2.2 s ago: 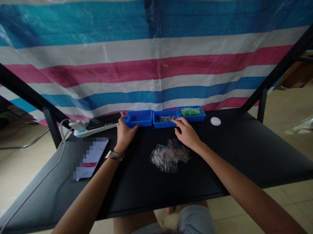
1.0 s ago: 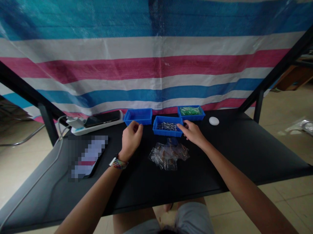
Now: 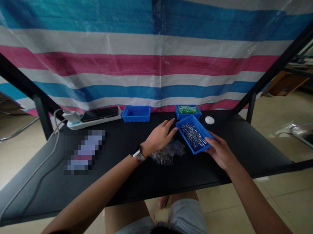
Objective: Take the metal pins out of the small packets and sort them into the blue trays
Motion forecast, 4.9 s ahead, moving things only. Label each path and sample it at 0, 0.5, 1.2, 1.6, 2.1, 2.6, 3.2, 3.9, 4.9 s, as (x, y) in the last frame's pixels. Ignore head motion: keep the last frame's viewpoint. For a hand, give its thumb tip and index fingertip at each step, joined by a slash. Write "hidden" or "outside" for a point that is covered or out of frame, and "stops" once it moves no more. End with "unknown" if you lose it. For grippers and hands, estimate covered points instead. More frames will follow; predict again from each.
blue plastic tray: (195, 134) (199, 137) (186, 137) (181, 139) (180, 138) (182, 137) (184, 114) (164, 112) (163, 113)
pile of clear packets: (167, 153) (173, 154) (156, 137) (158, 134) (157, 135) (157, 140) (172, 144) (172, 145) (170, 146)
bunch of metal pins: (194, 136) (197, 139) (185, 139) (176, 141) (170, 147) (173, 156) stops
left hand: (177, 130)/(178, 121) (174, 158)/(177, 150) (157, 129)/(153, 134) (161, 126)/(158, 132) (160, 127)/(159, 132) (161, 128)/(160, 131) (175, 147)/(174, 133) (173, 149)/(175, 137) (174, 150)/(176, 139)
right hand: (204, 137)/(201, 130) (206, 140)/(206, 132) (189, 141)/(191, 129) (182, 144)/(181, 130) (185, 150)/(180, 134) (188, 147)/(183, 132) (194, 111)/(192, 108) (172, 104)/(170, 105) (162, 118)/(156, 117)

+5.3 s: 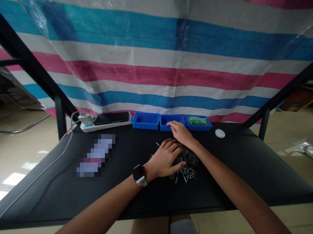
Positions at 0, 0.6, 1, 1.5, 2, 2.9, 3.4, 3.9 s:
blue plastic tray: (198, 123) (198, 123) (198, 123) (198, 123) (198, 123) (198, 122) (201, 125) (210, 138)
pile of green packets: (197, 120) (197, 120) (197, 120) (197, 120) (197, 120) (196, 120) (199, 121) (209, 131)
left hand: (186, 164)/(185, 151) (185, 164)/(185, 153) (184, 165)/(182, 154) (184, 164)/(181, 156) (161, 135)/(162, 125) (156, 135)/(159, 123) (162, 138)/(163, 124) (169, 147)/(173, 137)
right hand: (172, 126)/(165, 126) (153, 128)/(147, 121) (155, 127)/(149, 127) (155, 128)/(148, 124) (183, 130)/(178, 123) (196, 128)/(193, 125) (202, 129)/(199, 128) (222, 131)/(221, 139)

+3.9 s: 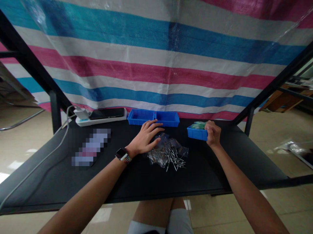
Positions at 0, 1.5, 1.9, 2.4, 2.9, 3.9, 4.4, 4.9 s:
blue plastic tray: (199, 131) (204, 133) (204, 132) (207, 120) (211, 110) (203, 114) (193, 118) (190, 118)
pile of green packets: (199, 125) (185, 143) (185, 143) (185, 143) (185, 143) (182, 154) (183, 159) (183, 160)
left hand: (161, 139)/(165, 131) (182, 184)/(193, 166) (195, 208)/(206, 199) (185, 179)/(201, 171) (189, 181)/(203, 170) (203, 142)/(200, 134) (201, 145)/(196, 135) (200, 147)/(196, 136)
right hand: (209, 125)/(208, 133) (187, 120)/(199, 123) (192, 117)/(202, 123) unknown

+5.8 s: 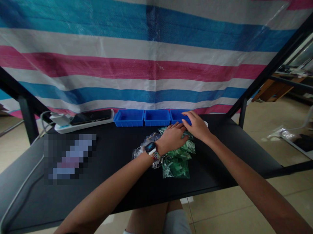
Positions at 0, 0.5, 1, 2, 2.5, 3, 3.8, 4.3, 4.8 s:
pile of clear packets: (144, 146) (155, 153) (146, 143) (151, 160) (153, 157) (152, 158) (156, 156) (159, 151) (154, 155)
pile of green packets: (178, 156) (175, 150) (171, 150) (164, 138) (164, 137) (161, 139) (164, 138) (165, 137) (168, 137)
left hand: (188, 136)/(188, 128) (157, 156)/(164, 137) (171, 169)/(171, 149) (157, 160)/(161, 141) (157, 159)/(156, 132) (157, 161)/(153, 128) (156, 170)/(165, 143) (161, 158)/(162, 143) (155, 142)/(159, 138)
right hand: (184, 120)/(180, 114) (181, 159)/(181, 139) (169, 152)/(165, 136) (161, 157)/(157, 145) (161, 140)/(158, 134) (154, 140)/(152, 129) (167, 158)/(164, 134) (172, 149)/(171, 131) (162, 184)/(151, 167)

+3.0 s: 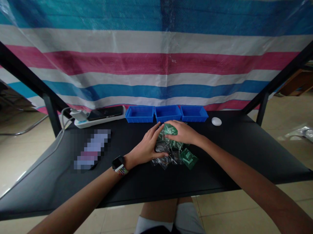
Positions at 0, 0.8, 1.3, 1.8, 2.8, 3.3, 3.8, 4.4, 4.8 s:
pile of clear packets: (165, 154) (167, 153) (171, 148) (166, 151) (159, 147) (158, 147) (153, 145) (149, 148) (145, 149)
bunch of metal pins: (175, 153) hidden hidden hidden (165, 147) (165, 147) (165, 147) (154, 156) (170, 161)
pile of green packets: (172, 135) (175, 135) (177, 133) (180, 134) (176, 131) (170, 130) (164, 130) (156, 132) (147, 133)
left hand: (169, 157)/(165, 124) (168, 166)/(176, 140) (173, 154)/(173, 139) (166, 138)/(170, 135) (151, 130)/(148, 129) (151, 142)/(150, 125) (204, 230)/(216, 200) (187, 200)/(185, 169) (156, 181)/(159, 154)
right hand: (165, 136)/(163, 125) (179, 154)/(175, 130) (184, 146)/(183, 128) (175, 179)/(164, 162) (184, 149)/(174, 142) (174, 136)/(173, 124) (172, 136)/(168, 128) (164, 141)/(158, 136) (158, 141)/(152, 138)

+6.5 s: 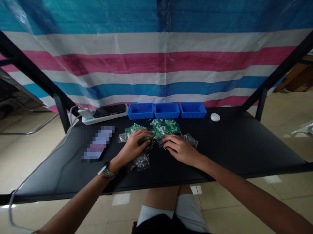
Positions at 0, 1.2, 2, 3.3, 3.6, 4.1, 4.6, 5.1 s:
pile of clear packets: (159, 148) (167, 151) (162, 151) (164, 155) (166, 156) (169, 155) stops
pile of green packets: (159, 129) (157, 131) (159, 134) (164, 136) stops
left hand: (150, 141)/(153, 138) (167, 151)/(157, 133) (155, 130)/(154, 121) (159, 130)/(159, 127) (153, 130)/(154, 123) (163, 136)/(161, 124) (158, 119)/(158, 118) (164, 83)/(170, 100)
right hand: (168, 148)/(162, 150) (169, 143)/(168, 129) (163, 164)/(160, 134) (173, 149)/(167, 131) (177, 147)/(172, 127) (192, 146)/(193, 146) (188, 148)/(186, 142) (183, 129)/(183, 128)

